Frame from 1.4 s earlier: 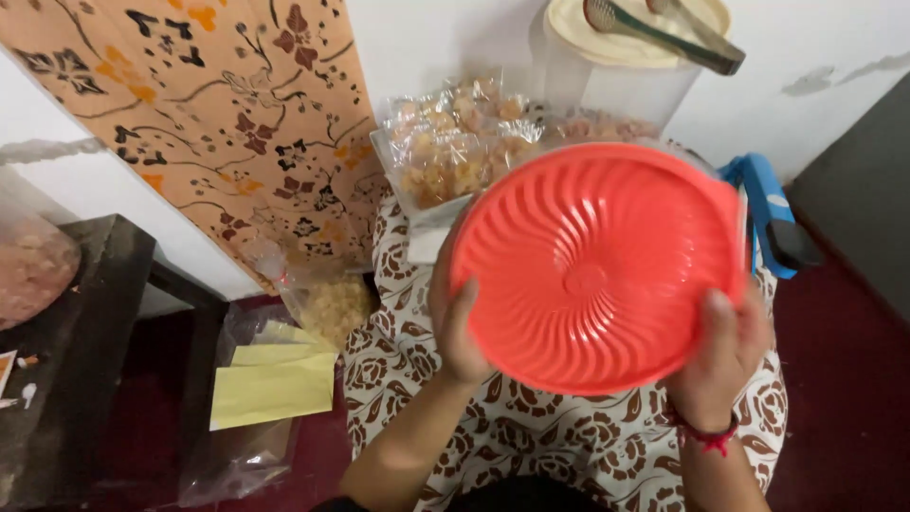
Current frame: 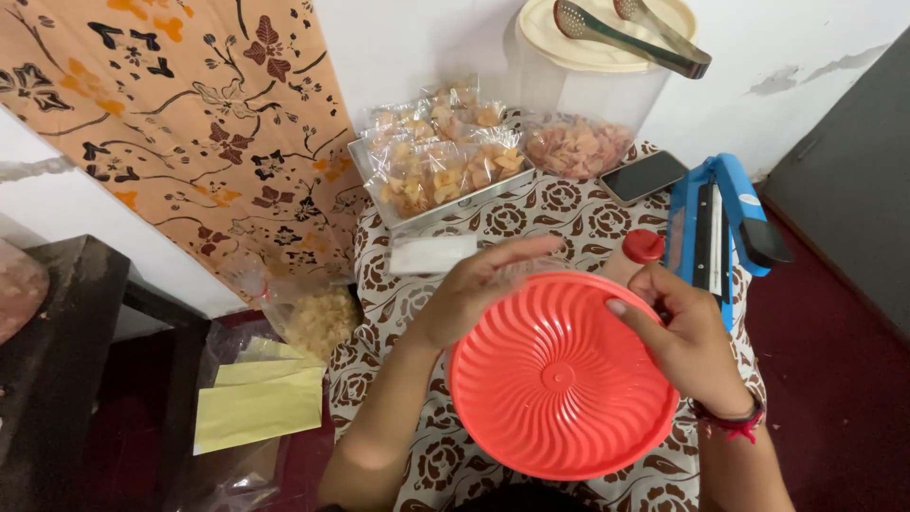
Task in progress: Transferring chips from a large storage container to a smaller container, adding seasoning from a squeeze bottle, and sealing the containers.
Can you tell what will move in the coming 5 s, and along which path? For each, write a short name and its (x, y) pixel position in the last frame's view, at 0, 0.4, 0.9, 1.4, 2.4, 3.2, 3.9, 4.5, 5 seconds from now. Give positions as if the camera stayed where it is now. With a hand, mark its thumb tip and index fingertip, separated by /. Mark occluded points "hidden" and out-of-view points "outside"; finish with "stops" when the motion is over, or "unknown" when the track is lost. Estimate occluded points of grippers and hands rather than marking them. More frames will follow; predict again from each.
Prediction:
clear plastic container with red lid: (563, 367) (554, 331) (558, 306) (569, 272) (562, 283) (552, 286) (557, 256) (543, 274) (553, 309)
left hand: (521, 288)/(549, 245) (470, 360)/(454, 305) (451, 316)/(456, 258) (444, 334)/(453, 266) (452, 325)/(459, 267) (458, 274)/(464, 233) (454, 289)/(463, 242) (493, 324)/(436, 267) (436, 273)/(438, 244)
right hand: (615, 300)/(638, 319) (650, 296)/(651, 309) (676, 308)/(670, 323) (696, 324)/(695, 331) (680, 311)/(674, 320) (650, 281)/(640, 306) (668, 314)/(663, 315) (633, 318)/(627, 327) (693, 306)/(669, 349)

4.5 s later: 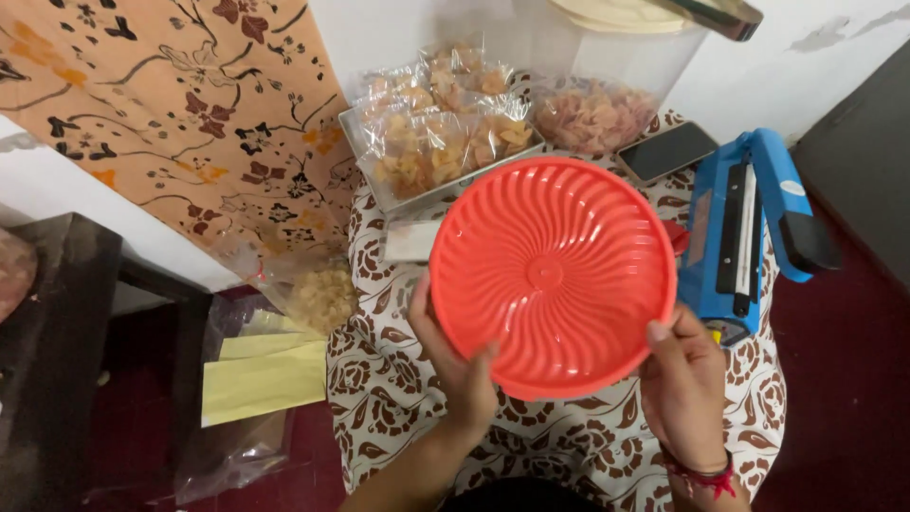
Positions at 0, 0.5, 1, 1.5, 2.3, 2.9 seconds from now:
clear plastic container with red lid: (552, 276) (561, 314) (589, 310) (597, 277) (588, 248) (557, 224)
left hand: (493, 340)/(430, 271) (431, 276)/(434, 239) (479, 369)/(434, 274) (487, 316)/(461, 223) (470, 297)/(438, 196) (467, 242)/(453, 172)
right hand: (652, 328)/(644, 338) (722, 320)/(690, 363) (731, 373)/(752, 326) (683, 317)/(684, 290) (683, 294)/(700, 266) (664, 235)/(650, 239)

